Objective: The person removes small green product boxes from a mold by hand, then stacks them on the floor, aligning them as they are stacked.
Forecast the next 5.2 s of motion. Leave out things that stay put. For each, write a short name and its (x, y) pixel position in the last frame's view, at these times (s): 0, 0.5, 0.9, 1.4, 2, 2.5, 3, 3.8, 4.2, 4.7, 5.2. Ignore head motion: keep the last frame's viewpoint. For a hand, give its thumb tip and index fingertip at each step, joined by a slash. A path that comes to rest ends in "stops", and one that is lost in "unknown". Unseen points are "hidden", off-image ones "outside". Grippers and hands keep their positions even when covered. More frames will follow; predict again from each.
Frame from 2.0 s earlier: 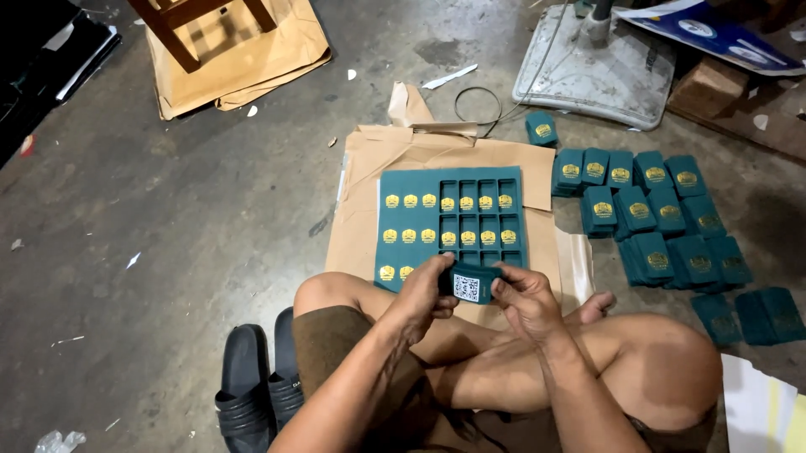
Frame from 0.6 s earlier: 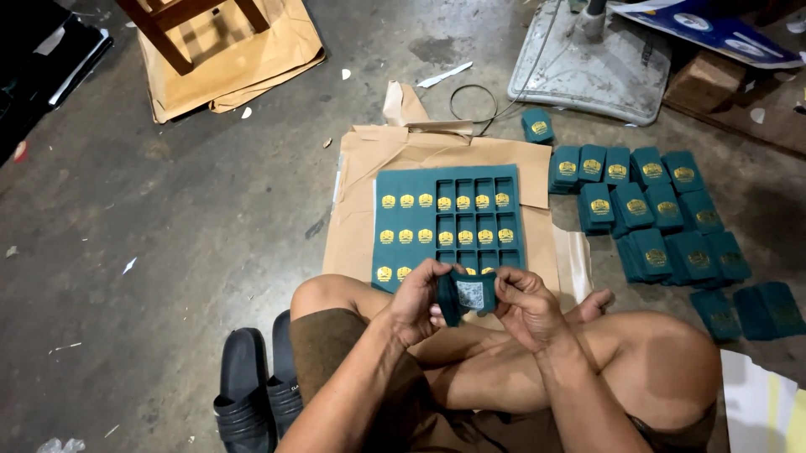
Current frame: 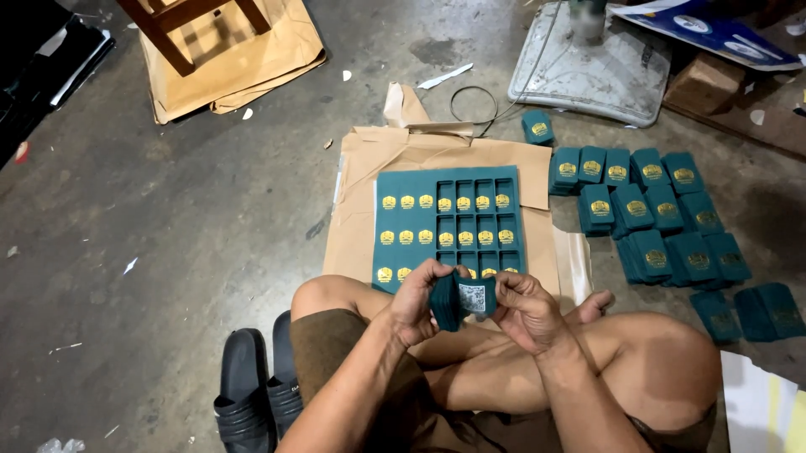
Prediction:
stack of green cards with gold emblem and QR code: (463, 298) (462, 299) (453, 301) (481, 303) (749, 285) (726, 318) (718, 310) (748, 305) (755, 303) (755, 303) hidden
left hand: (448, 265)/(464, 276) (448, 264)/(465, 276) (451, 263)/(464, 282) (484, 290)/(482, 290) (472, 295)/(470, 259) (440, 321)/(449, 286) (442, 325)/(450, 292) (454, 328)/(453, 304) (430, 277)/(422, 253) (417, 266)/(398, 196) (399, 213)/(362, 191)
right hand: (502, 285)/(493, 283) (505, 285)/(495, 287) (505, 289)/(491, 291) (491, 333)/(499, 325) (723, 317)/(751, 319) (714, 334)/(736, 325) (702, 326)/(722, 316) (710, 337)/(736, 314) (758, 311)/(788, 300) (491, 218)/(489, 199) (430, 201)/(442, 191)

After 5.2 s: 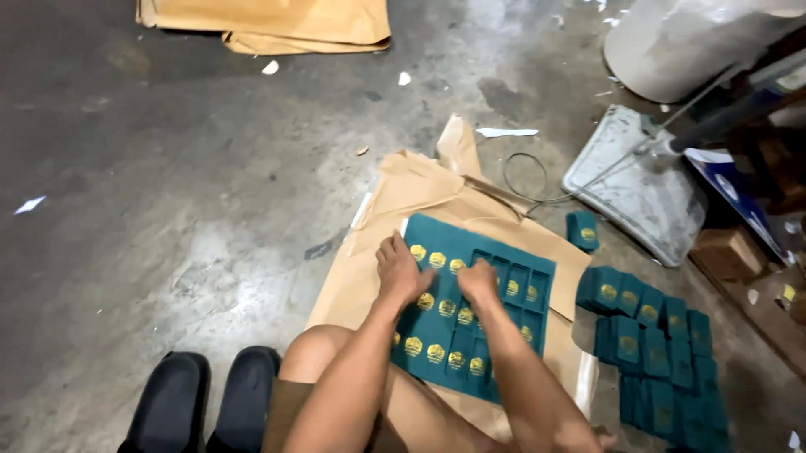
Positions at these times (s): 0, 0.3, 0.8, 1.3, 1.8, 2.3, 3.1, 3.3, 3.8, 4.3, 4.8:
left hand: (436, 280)/(401, 235) (420, 251)/(405, 248) (432, 260)/(424, 238) (437, 275)/(443, 253) (434, 277)/(441, 251) (434, 276)/(439, 255) (435, 274)/(440, 248) (434, 273)/(438, 250) (458, 274)/(440, 254) (451, 273)/(440, 257) (450, 274)/(440, 254)
right hand: (464, 270)/(475, 263) (470, 270)/(468, 260) (462, 267)/(463, 260) (462, 266)/(459, 265) (462, 252)/(458, 259) (461, 252)/(453, 264) (461, 253)/(452, 254) (460, 253)/(450, 252) (460, 252)/(454, 256) (463, 250)/(449, 255) (467, 275)/(467, 238)

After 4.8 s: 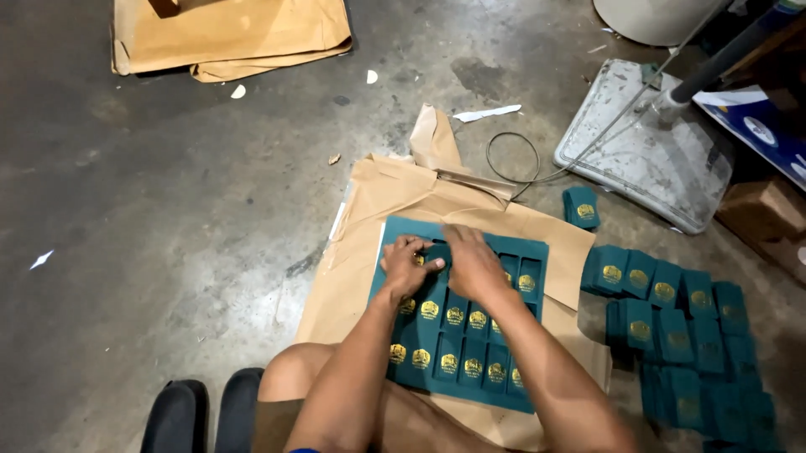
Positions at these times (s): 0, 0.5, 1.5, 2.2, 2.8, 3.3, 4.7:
stack of green cards with gold emblem and QR code: (437, 257) (442, 259) (518, 251) outside (496, 421) (497, 412) (490, 427)
left hand: (444, 268)/(433, 248) (456, 306)/(410, 245) (455, 301)/(410, 241) outside/(529, 397) (478, 368)/(475, 370) (474, 369)/(484, 391) (469, 365)/(477, 371)
right hand: (455, 269)/(452, 230) (439, 276)/(439, 249) (524, 245)/(516, 236) (502, 446)/(530, 378) (499, 414)/(499, 396) (511, 398)/(505, 395) (507, 429)/(501, 403)

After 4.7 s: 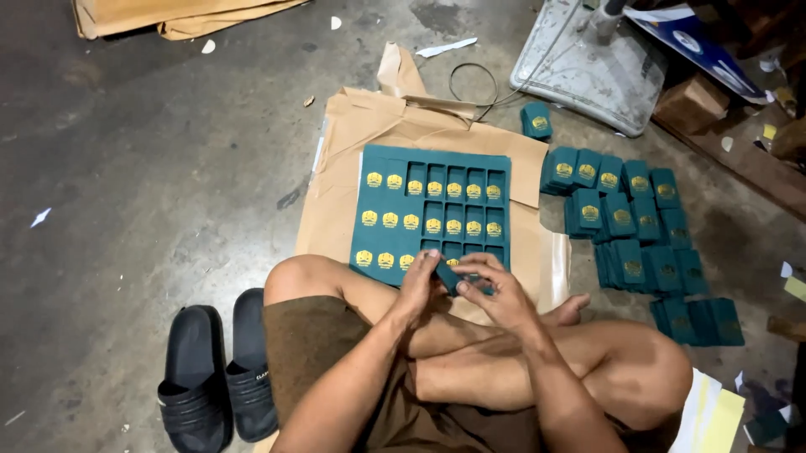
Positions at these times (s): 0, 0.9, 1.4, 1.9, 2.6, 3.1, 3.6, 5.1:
stack of green cards with gold emblem and QR code: (447, 276) (452, 272) (445, 275) (452, 275) (455, 281) (452, 283) (450, 286) (444, 291)
left hand: (433, 252)/(441, 259) (433, 248)/(442, 256) (429, 250)/(440, 260) (431, 251)/(441, 270) (433, 259)/(445, 271) (433, 260)/(448, 272) (435, 261)/(450, 272) (439, 264)/(453, 277)
right hand: (464, 282)/(458, 267) (453, 281)/(461, 257) (458, 280)/(455, 263) (469, 272)/(464, 266) (476, 275)/(470, 273) (478, 277)/(473, 276) (481, 280)/(475, 280) (481, 282)/(468, 282)

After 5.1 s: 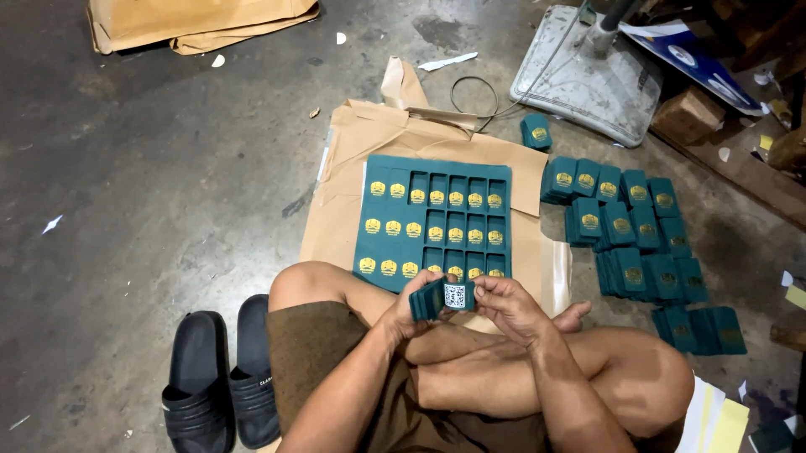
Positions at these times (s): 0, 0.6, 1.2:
right hand: (480, 289)/(467, 289) (477, 289)/(466, 290) (473, 282)/(463, 270)

